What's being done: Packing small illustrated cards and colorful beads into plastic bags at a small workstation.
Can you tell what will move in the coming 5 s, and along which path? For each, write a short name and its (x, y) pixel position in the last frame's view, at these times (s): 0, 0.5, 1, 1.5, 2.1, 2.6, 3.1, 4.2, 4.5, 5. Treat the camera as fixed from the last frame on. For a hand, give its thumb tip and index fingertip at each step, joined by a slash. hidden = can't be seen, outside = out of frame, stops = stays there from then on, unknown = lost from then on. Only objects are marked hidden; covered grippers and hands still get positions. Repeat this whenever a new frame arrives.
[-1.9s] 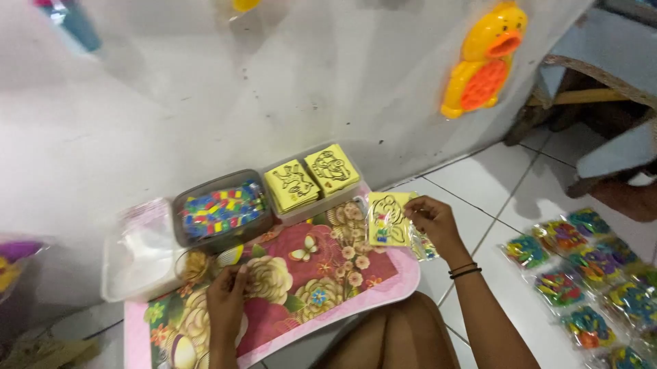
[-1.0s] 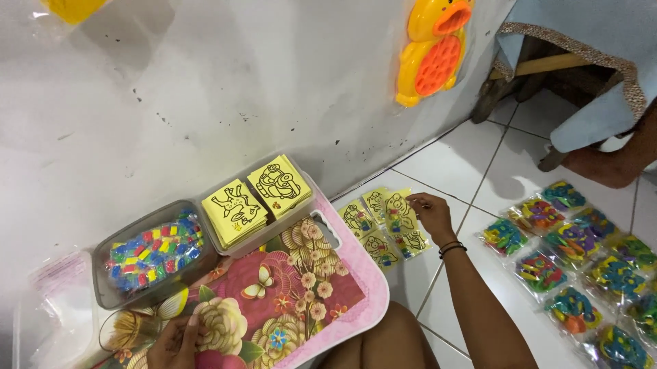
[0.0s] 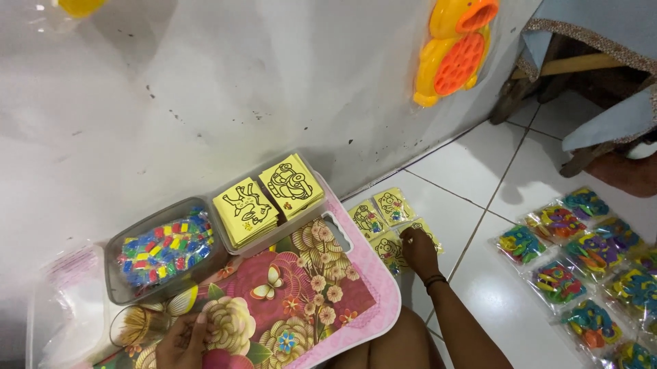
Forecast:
clear plastic bag: hidden hidden hidden hidden (19, 333) outside (124, 340) (179, 367) (182, 359) (185, 363)
left hand: (202, 320)/(207, 321) (191, 334)/(201, 336) (158, 356)/(169, 356) (130, 367)/(137, 347) outside/(141, 355) outside/(146, 353) outside/(140, 341) outside outside outside
right hand: (406, 241)/(402, 240) (376, 243)/(373, 236) (246, 337)/(244, 332) outside (48, 359)/(45, 366) outside (151, 310)/(153, 302) (190, 356)/(185, 353) (196, 344)/(194, 339) (196, 335)/(186, 327)

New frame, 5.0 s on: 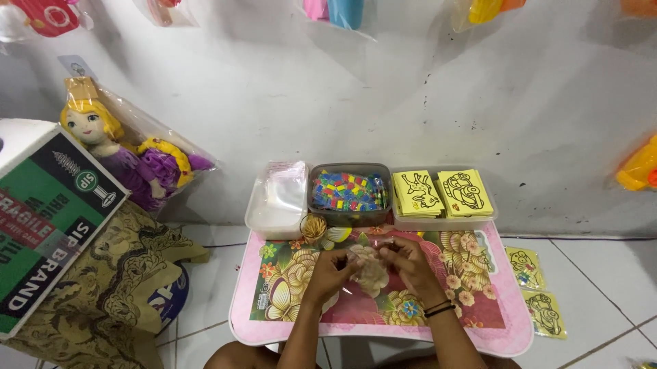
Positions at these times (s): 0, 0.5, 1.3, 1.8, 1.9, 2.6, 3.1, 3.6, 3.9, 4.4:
yellow card with deer drawing: (417, 192) (417, 192) (417, 192) (417, 192) (417, 192) (417, 192) (417, 192) (417, 192) (416, 190) (435, 190)
right hand: (383, 254)/(376, 244) (386, 251)/(379, 246) (376, 260)/(374, 253) (374, 263)/(369, 254) (372, 267)/(367, 247) (379, 252)/(380, 258) (401, 234)/(394, 225) (421, 216)/(415, 194) (426, 218)/(416, 199) (449, 193)/(444, 185)

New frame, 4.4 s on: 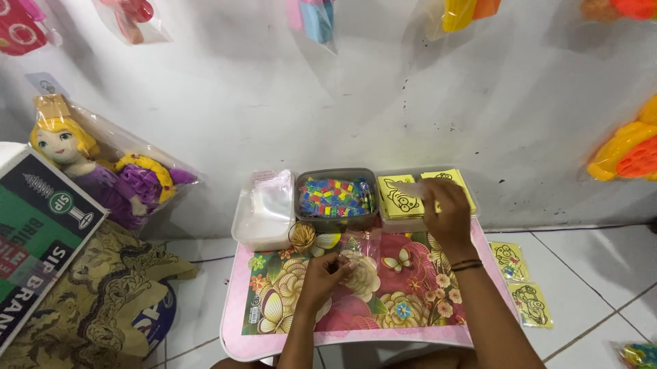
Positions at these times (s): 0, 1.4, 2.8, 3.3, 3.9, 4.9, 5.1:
clear plastic bag: (357, 260) (356, 273) (361, 279) (362, 277) (349, 247) (375, 247) (372, 251)
yellow card with deer drawing: (413, 190) (398, 236) (380, 263) (383, 260) (398, 238) (371, 247) (365, 253)
left hand: (353, 266)/(351, 271) (359, 272)/(357, 278) (360, 275)/(353, 284) (361, 274)/(357, 282) (319, 247)/(355, 265) (358, 267)/(357, 267) (360, 264)/(354, 271)
right hand: (426, 192)/(420, 184) (416, 235)/(419, 227) (391, 250)/(387, 238) (395, 248)/(393, 235) (415, 248)/(416, 238) (392, 245)/(393, 236) (390, 246)/(391, 248)

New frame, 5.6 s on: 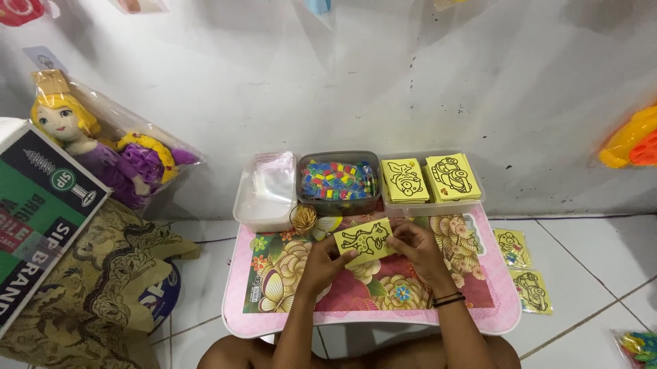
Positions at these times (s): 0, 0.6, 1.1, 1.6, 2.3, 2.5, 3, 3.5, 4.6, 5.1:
clear plastic bag: (371, 240) (366, 243) (365, 247) (368, 245) (370, 244) (371, 241) (371, 245) (368, 238) (359, 233) (358, 231)
yellow card with deer drawing: (364, 241) (358, 245) (358, 248) (361, 246) (364, 243) (365, 241) (362, 246) (357, 240) (351, 235) (350, 233)
left hand: (357, 253)/(357, 244) (355, 254)/(355, 248) (353, 253)/(352, 251) (350, 252)/(354, 251) (352, 252)/(356, 249) (352, 253)/(357, 246) (351, 252)/(354, 252) (347, 248)/(349, 249) (342, 242)/(344, 241) (340, 241)/(344, 239)
right hand: (385, 237)/(391, 237) (384, 244)/(387, 239) (384, 244)/(385, 241) (388, 242)/(388, 236) (381, 240)/(386, 242) (383, 238)/(390, 241) (383, 245)/(385, 246) (411, 224)/(404, 233) (355, 192)/(354, 187) (349, 187)/(352, 184)

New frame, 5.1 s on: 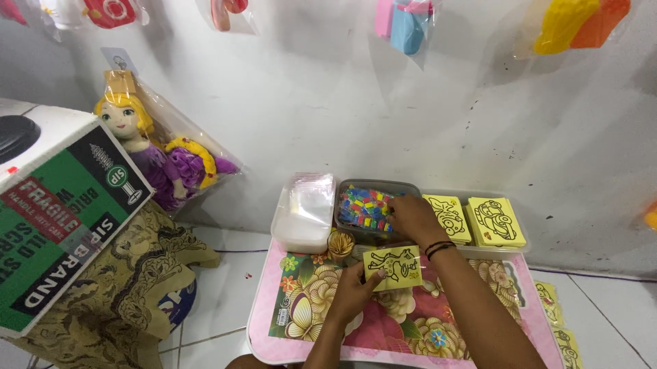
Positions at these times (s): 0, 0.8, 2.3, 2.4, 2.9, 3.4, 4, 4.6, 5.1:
clear plastic bag: (400, 266) (400, 269) (404, 285) (406, 288) (407, 298) (410, 294) (410, 295) (413, 294) (407, 291)
yellow card with deer drawing: (392, 268) (390, 269) (397, 284) (398, 287) (399, 296) (401, 293) (401, 294) (405, 293) (398, 291)
small packet of colorful beads: (390, 213) (470, 249) (417, 273) (418, 276) (397, 289) (396, 283) (395, 283) (398, 282) (390, 282)
left hand: (382, 274)/(384, 272) (381, 274)/(381, 276) (386, 287)/(387, 286) (385, 289)/(386, 288) (389, 292)/(382, 300) (389, 292)/(385, 300) (382, 282)/(383, 301) (387, 288)/(392, 283) (380, 288)/(384, 298)
right hand: (393, 219)/(395, 216) (477, 260)/(472, 253) (421, 281)/(441, 269) (418, 285)/(424, 257) (404, 298)/(405, 283) (412, 294)/(415, 276) (411, 289)/(414, 280) (415, 292)/(414, 279) (434, 269)/(432, 274)

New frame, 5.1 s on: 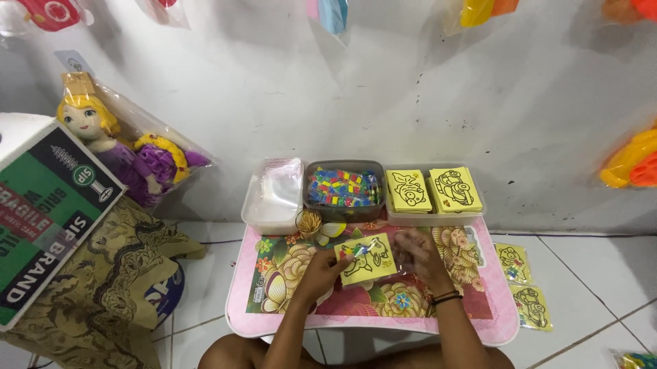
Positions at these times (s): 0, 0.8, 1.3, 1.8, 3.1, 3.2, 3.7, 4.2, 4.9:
clear plastic bag: (374, 257) (348, 259) (338, 260) (337, 259) (348, 257) (348, 257) (347, 257) (341, 252) (345, 243)
yellow card with deer drawing: (365, 258) (342, 261) (336, 261) (335, 259) (342, 259) (342, 258) (341, 258) (337, 253) (344, 244)
small packet of colorful beads: (357, 251) (334, 254) (329, 251) (328, 250) (333, 251) (333, 251) (332, 252) (327, 249) (332, 248)
thin wooden stick: hidden hidden hidden (305, 222) (370, 244) (367, 244) (363, 245) hidden hidden
left hand: (348, 258)/(354, 267) (330, 259)/(326, 273) (325, 257)/(324, 273) (325, 257)/(327, 272) (326, 256)/(329, 266) (325, 257)/(329, 266) (326, 258)/(328, 268) (330, 261)/(328, 264) (334, 264)/(335, 271)
right hand: (398, 235)/(397, 240) (395, 224)/(392, 218) (306, 220)/(306, 219) (304, 217)/(307, 218) (366, 251)/(363, 247) (361, 251)/(362, 251) (363, 253)/(359, 251) (359, 254)/(355, 242) (358, 256)/(358, 259)

